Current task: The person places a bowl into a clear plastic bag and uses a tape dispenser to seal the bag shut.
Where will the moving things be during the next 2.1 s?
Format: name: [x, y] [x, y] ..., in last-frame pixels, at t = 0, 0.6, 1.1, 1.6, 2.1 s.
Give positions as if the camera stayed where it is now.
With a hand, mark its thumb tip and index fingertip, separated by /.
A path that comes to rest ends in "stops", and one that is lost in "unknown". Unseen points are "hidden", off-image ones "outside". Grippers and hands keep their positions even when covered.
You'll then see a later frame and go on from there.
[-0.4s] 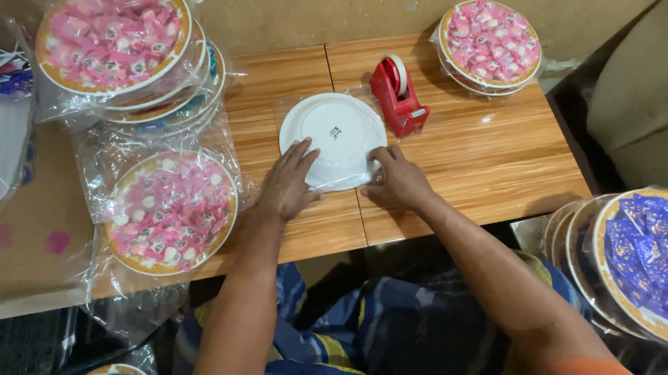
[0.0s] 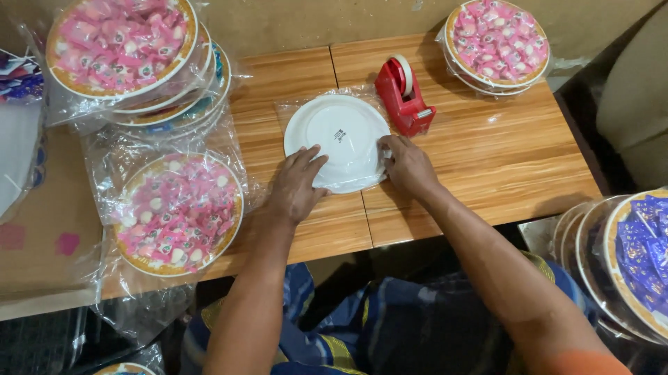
left hand: [328, 192]/[325, 157] [334, 185]/[326, 160] [339, 186]/[328, 164] stops
right hand: [385, 161]/[381, 143] [384, 160]/[372, 137] [429, 103]/[428, 97] [425, 102]/[424, 111] [426, 125]/[436, 130]

